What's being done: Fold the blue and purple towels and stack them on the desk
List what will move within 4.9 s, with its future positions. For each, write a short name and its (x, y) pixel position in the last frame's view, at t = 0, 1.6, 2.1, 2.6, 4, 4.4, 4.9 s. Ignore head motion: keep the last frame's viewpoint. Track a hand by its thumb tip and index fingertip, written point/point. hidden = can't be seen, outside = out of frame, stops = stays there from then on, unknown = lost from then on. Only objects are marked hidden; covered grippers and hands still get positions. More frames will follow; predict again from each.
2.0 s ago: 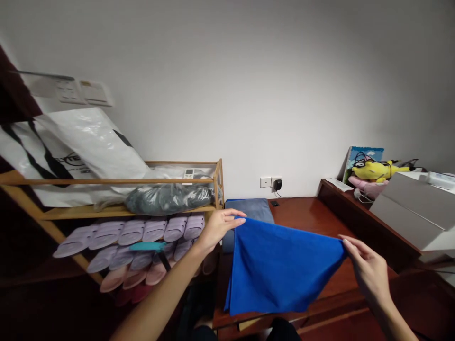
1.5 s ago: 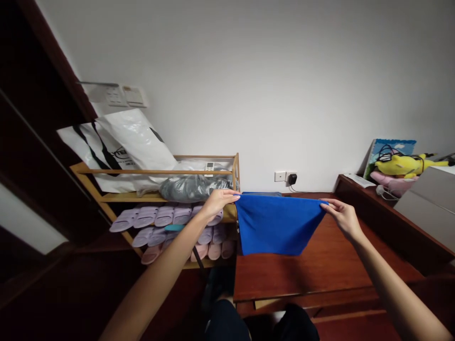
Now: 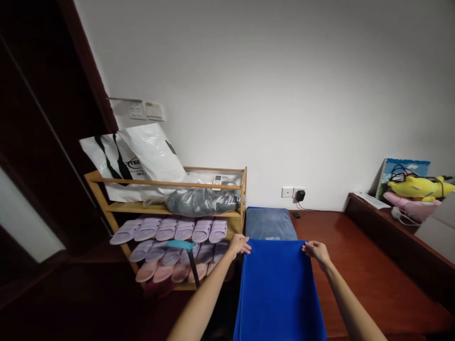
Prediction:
blue towel: (279, 289) (279, 285) (279, 285) (278, 286) (273, 265) (273, 265) (276, 272)
left hand: (253, 237)/(251, 243) (246, 318)/(245, 328) (245, 314)/(244, 325) (236, 322)/(239, 324) (262, 247)/(261, 235) (263, 247)/(261, 235) (263, 260)/(263, 245)

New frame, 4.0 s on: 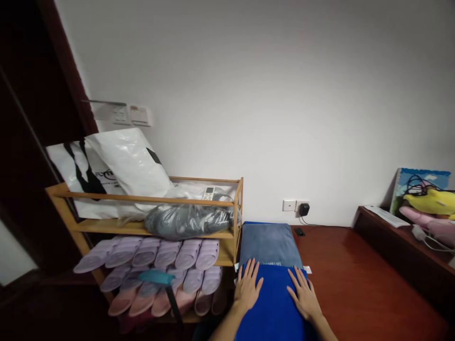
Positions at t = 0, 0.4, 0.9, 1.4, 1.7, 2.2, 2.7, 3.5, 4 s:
blue towel: (274, 305) (275, 304) (279, 317) outside outside outside outside (285, 320) (277, 316)
stack of folded grey and blue towels: (269, 245) (269, 245) (274, 258) (278, 299) (280, 303) stops
left hand: (261, 278)/(260, 261) (262, 278)/(260, 261) (262, 298)/(262, 277) outside/(258, 333) outside outside (244, 290)/(239, 291) (251, 250)/(250, 247) (262, 302)/(261, 280)
right hand: (289, 287)/(290, 269) (289, 288)/(290, 271) (295, 312)/(296, 290) unknown

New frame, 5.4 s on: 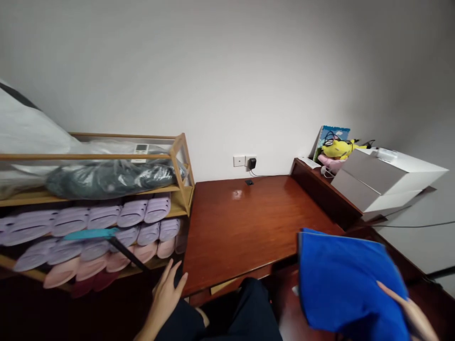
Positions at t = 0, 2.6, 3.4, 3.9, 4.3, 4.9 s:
blue towel with white tag: hidden hidden (209, 243) (196, 241) (203, 240) (207, 245)
bunch of rolled blue and purple towels: hidden hidden (231, 242) (242, 226) (263, 216) (288, 204)
left hand: (183, 274)/(182, 263) (198, 267)/(207, 264) (213, 235)/(216, 234) (206, 261)/(205, 243) (198, 263)/(207, 245) (179, 287)/(195, 261)

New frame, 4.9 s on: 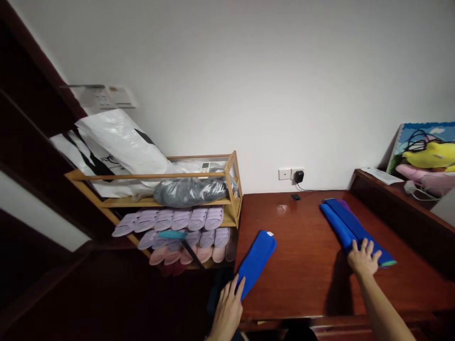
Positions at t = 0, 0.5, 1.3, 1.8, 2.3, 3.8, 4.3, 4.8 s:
blue towel with white tag: (255, 263) (262, 262) (268, 265) (270, 278) (265, 275) (281, 283) (287, 282) (293, 278)
left hand: (231, 304)/(245, 278) (235, 270)/(240, 259) (247, 266)/(251, 254) (261, 280)/(260, 275) (250, 284)/(256, 267) (250, 280)/(251, 261) (253, 268)/(250, 251) (251, 272)/(247, 255)
right hand: (350, 249)/(349, 239) (294, 271)/(286, 257) (296, 266)/(292, 255) (269, 279)/(278, 261) (260, 281)/(260, 262) (330, 275)/(330, 262) (329, 278)/(331, 264) (334, 277)/(337, 263)

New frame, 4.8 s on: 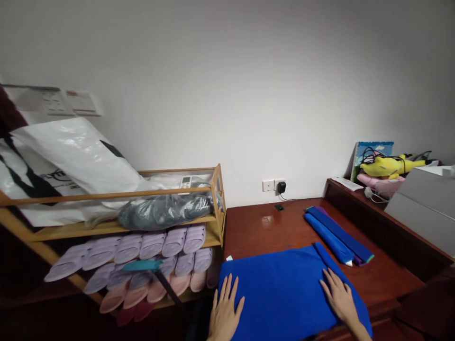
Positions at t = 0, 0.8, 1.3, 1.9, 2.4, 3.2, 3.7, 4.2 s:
blue towel with white tag: (286, 294) (292, 285) (295, 296) (289, 277) (294, 284) (297, 287) (285, 266) (273, 244)
left hand: (242, 296)/(237, 276) (246, 279)/(242, 263) (244, 285)/(241, 268) (240, 269)/(237, 255) (240, 268)/(237, 255) (288, 240)/(285, 238) (260, 211)/(257, 213) (235, 197)/(229, 197)
right hand: (323, 285)/(324, 270) (344, 263)/(346, 253) (353, 272)/(352, 260) (334, 255)/(338, 249) (339, 286)/(336, 267) (307, 301)/(304, 301) (337, 252)/(340, 255) (326, 211)/(327, 206)

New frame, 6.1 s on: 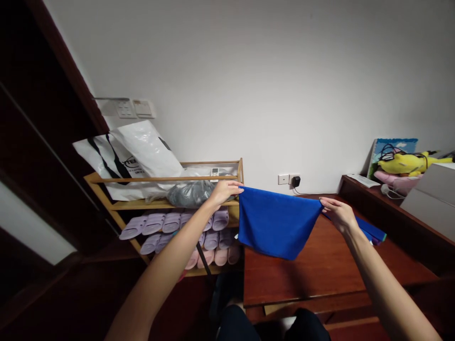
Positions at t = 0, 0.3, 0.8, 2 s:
blue towel with white tag: (276, 222) (276, 223) (279, 225) (279, 267)
left hand: (246, 191)/(244, 187) (245, 190)/(243, 188) (242, 201)/(239, 200) (250, 220)/(248, 221)
right hand: (321, 201)/(321, 199) (323, 198)/(325, 195) (330, 201)/(331, 201) (306, 224)/(306, 227)

